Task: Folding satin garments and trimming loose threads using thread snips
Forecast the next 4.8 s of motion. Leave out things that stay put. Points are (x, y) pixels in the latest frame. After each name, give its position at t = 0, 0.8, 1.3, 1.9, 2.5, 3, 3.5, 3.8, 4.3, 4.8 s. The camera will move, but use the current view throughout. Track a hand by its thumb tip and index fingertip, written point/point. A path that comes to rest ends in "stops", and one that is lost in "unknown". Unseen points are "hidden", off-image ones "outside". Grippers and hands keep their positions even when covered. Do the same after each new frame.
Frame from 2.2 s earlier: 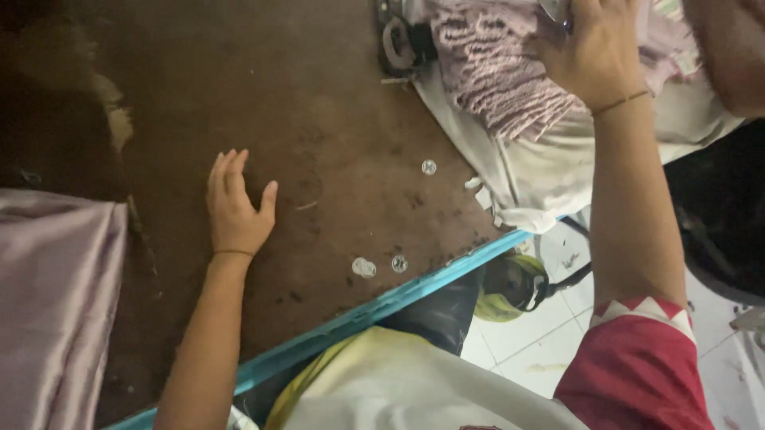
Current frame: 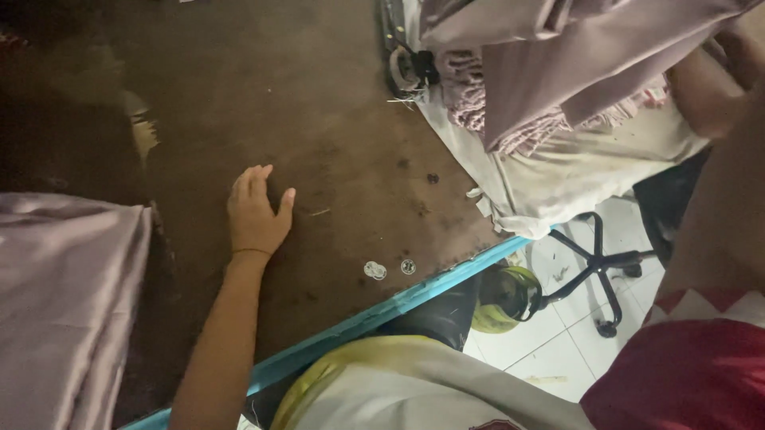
mauve satin trousers: hidden hidden (364, 150) (268, 166) (301, 176) (303, 190) (299, 191) (290, 181) (295, 175) (295, 185)
black thread snips: hidden hidden hidden (328, 82) (452, 200) (449, 217) (457, 212) (380, 221) (351, 162) (356, 159)
left hand: (291, 194)/(269, 170) (412, 176)/(329, 63) (262, 280)/(252, 264) (230, 265)/(190, 247) (251, 284)/(250, 258) (255, 284)/(240, 257) (252, 286)/(233, 256) (267, 265)/(256, 253) (229, 214)/(228, 221) (314, 226)/(312, 224)

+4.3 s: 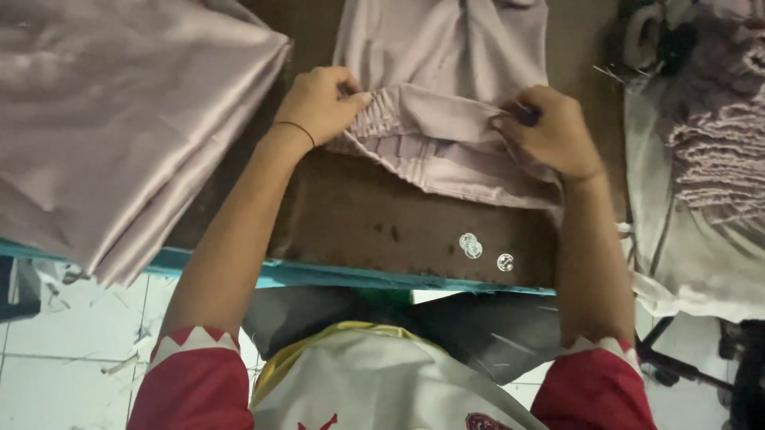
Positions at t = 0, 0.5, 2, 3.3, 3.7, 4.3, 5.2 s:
mauve satin trousers: (445, 93) (440, 104) (438, 122) (449, 125) (449, 125) (446, 100) (440, 97)
black thread snips: (525, 113) (529, 113) (564, 150) (614, 121) (581, 115) (550, 133) (585, 118)
left hand: (369, 98)/(362, 104) (453, 163)/(453, 159) (520, 144)/(519, 152) (474, 302)/(455, 306) (406, 317)/(376, 312) (493, 138)/(495, 130) (499, 148)/(504, 144)
right hand: (497, 122)/(508, 113) (498, 121)/(520, 114) (536, 157)/(551, 139) (590, 105)/(600, 122) (560, 105)/(572, 109) (526, 150)/(532, 117) (566, 121)/(559, 106)

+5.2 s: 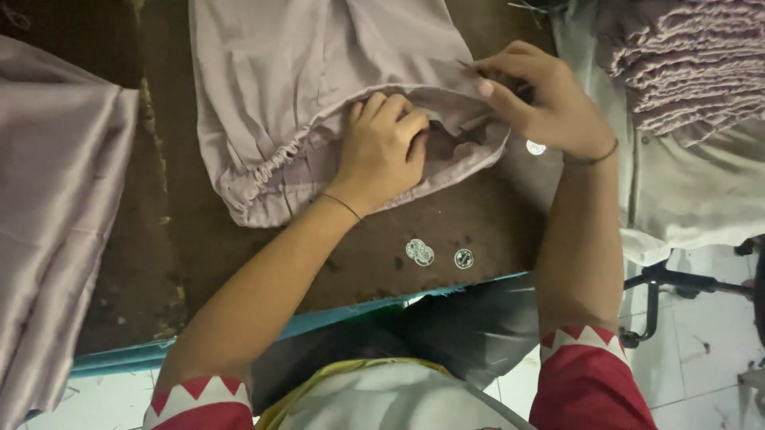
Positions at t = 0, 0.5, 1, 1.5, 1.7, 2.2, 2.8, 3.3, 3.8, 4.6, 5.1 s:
mauve satin trousers: (335, 98) (333, 103) (333, 103) (344, 125) (344, 125) (332, 121) (336, 119) (335, 123) (334, 129) (338, 131) (330, 127)
black thread snips: (500, 79) (474, 111) (463, 115) (497, 71) (505, 74) (376, 143) (377, 150) (372, 183) (375, 183) (368, 179) (362, 179)
left hand: (419, 137)/(423, 131) (407, 111)/(416, 116) (408, 114)/(417, 118) (167, 338)/(168, 326) outside (323, 202)/(324, 186) (339, 185)/(329, 185) (339, 184)/(332, 181) (335, 180)/(327, 181) (333, 175)/(327, 178) (299, 162)/(300, 169)
right hand: (477, 90)/(469, 72) (455, 126)/(456, 103) (442, 125)/(444, 112) (469, 77)/(476, 56) (469, 72)/(476, 53) (356, 164)/(356, 163) (360, 173)/(349, 160) (357, 200)/(348, 178) (357, 211)/(350, 191) (355, 196)/(350, 180) (351, 198)/(349, 180)

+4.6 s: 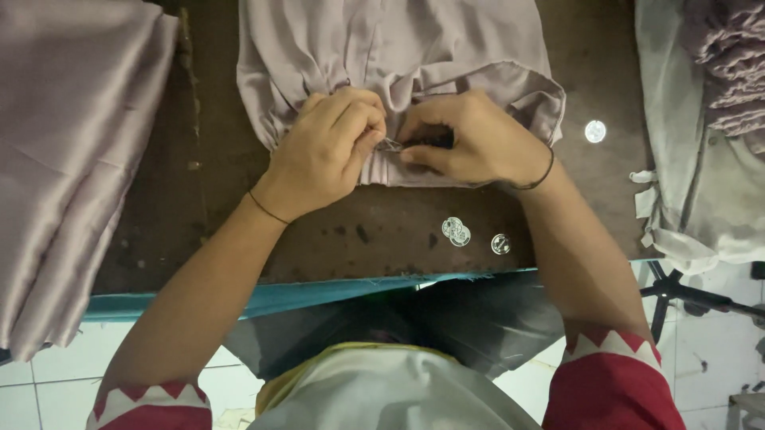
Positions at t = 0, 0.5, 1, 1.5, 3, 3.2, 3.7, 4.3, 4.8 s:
mauve satin trousers: (394, 84) (389, 76) (389, 84) (390, 84) (408, 80) (408, 66) (407, 57) (422, 60) (422, 60)
black thread snips: (418, 141) (414, 139) (406, 142) (409, 142) (414, 136) (410, 137) (411, 139) (443, 109) (467, 84)
left hand: (385, 130)/(377, 133) (354, 109)/(353, 118) (358, 111)/(358, 115) (368, 121)/(373, 127) (363, 133)/(372, 130) (368, 134)/(374, 133) (377, 135)/(375, 133) (299, 176)/(288, 168) (212, 356)/(221, 344)
right hand: (402, 158)/(398, 140) (399, 159)/(399, 139) (390, 157)/(400, 133) (391, 158)/(394, 129) (396, 155)/(394, 129) (389, 155)/(388, 133) (395, 156)/(390, 133) (417, 132)/(415, 99) (425, 105)/(444, 101)

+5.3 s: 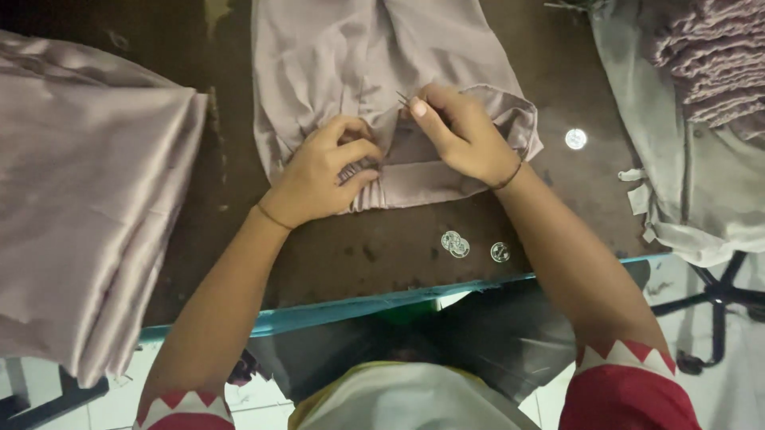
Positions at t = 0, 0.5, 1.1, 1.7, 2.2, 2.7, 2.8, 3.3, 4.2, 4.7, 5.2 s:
mauve satin trousers: (385, 98) (381, 104) (383, 111) (383, 111) (375, 106) (373, 83) (372, 75) (374, 73) (368, 71) (367, 87) (365, 84)
black thread snips: (424, 110) (413, 143) (426, 135) (444, 130) (529, 86) (517, 71) (500, 94) (485, 43) outside (402, 41) (404, 39)
left hand: (381, 169)/(377, 155) (372, 160)/(360, 158) (278, 167)/(289, 171) (229, 265)/(272, 254) (325, 202)/(294, 167) (251, 137)/(264, 142) (251, 129)/(264, 127) (263, 106)/(278, 103) (345, 108)/(346, 93) (352, 92)/(347, 83) (311, 57)/(315, 65)
right hand: (414, 101)/(415, 120) (402, 154)/(403, 137) (404, 162)/(409, 133) (444, 137)/(412, 93) (486, 103)/(498, 80) (469, 93)/(489, 74) (443, 133)/(453, 77) (465, 65)/(467, 64) outside/(460, 4) (375, 51)/(382, 86) (384, 42)/(392, 73)

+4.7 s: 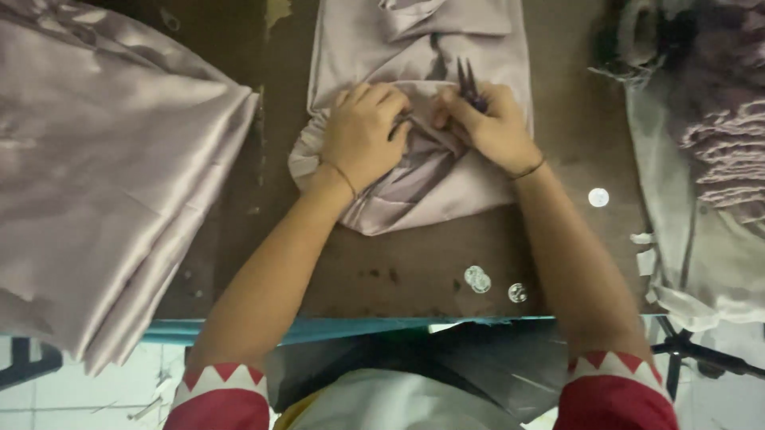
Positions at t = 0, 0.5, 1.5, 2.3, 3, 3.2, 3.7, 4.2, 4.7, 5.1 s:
mauve satin trousers: (416, 117) (419, 116) (424, 117) (440, 120) (425, 96) (424, 101) (425, 99) (430, 103) (429, 115) (425, 108)
black thread snips: (469, 87) (472, 87) (415, 124) (457, 127) (435, 118) (434, 123) (398, 133) (415, 133) (405, 135) (421, 130)
left hand: (407, 122)/(404, 114) (384, 87)/(384, 94) (381, 89)/(388, 83) (258, 414)/(254, 413) (370, 122)/(370, 110) (368, 115)/(362, 111) (336, 70)/(345, 74) (337, 83)/(340, 84) (373, 102)/(373, 105) (273, 172)/(288, 170)
right hand: (440, 91)/(439, 123) (455, 86)/(450, 114) (405, 116)/(408, 102) (434, 126)/(444, 102) (421, 118)/(423, 96) (415, 123)/(420, 98) (382, 139)/(387, 116) (396, 134)/(401, 117) (388, 135)/(392, 123) (406, 132)/(411, 112)

